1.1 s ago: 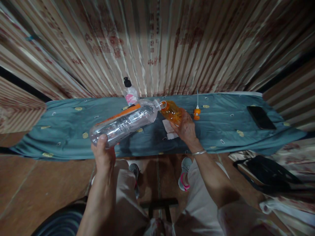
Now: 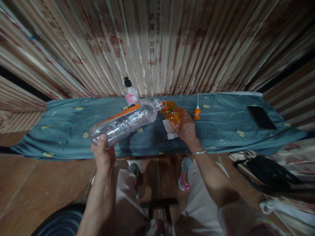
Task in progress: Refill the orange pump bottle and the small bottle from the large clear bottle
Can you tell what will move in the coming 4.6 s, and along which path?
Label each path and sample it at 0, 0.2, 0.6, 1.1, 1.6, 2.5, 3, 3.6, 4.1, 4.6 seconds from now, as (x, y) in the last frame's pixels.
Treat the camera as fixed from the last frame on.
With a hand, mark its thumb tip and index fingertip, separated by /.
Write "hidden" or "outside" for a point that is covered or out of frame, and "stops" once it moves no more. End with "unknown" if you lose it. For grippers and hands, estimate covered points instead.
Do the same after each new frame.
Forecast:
left hand: (106, 133)/(106, 128) (107, 133)/(106, 130) (107, 133)/(107, 127) (105, 133)/(106, 129) (106, 133)/(106, 128) (106, 133)/(105, 125) (106, 133)/(103, 122) (106, 133)/(103, 121) (107, 134)/(100, 119) (106, 134)/(100, 120)

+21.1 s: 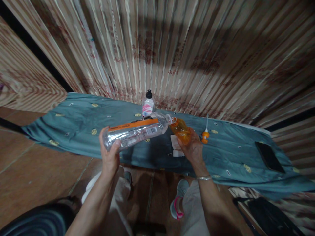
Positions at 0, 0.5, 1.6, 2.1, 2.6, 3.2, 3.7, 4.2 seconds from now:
large clear bottle with orange label: (136, 131) (136, 131) (136, 131) (137, 131) (137, 130) (138, 130) (141, 129) (142, 129)

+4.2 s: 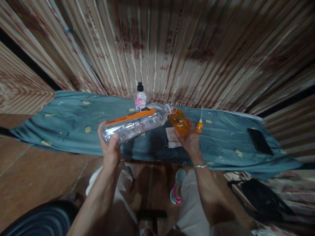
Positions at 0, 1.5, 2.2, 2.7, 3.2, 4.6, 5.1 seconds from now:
large clear bottle with orange label: (135, 123) hidden (128, 119) (131, 118) (133, 118) (137, 116) (138, 116)
right hand: (174, 127)/(184, 118) (171, 126)/(180, 118) (171, 127)/(180, 119) (172, 128)/(182, 119) (172, 127)/(182, 118) (168, 127)/(180, 119) (169, 128)/(181, 120)

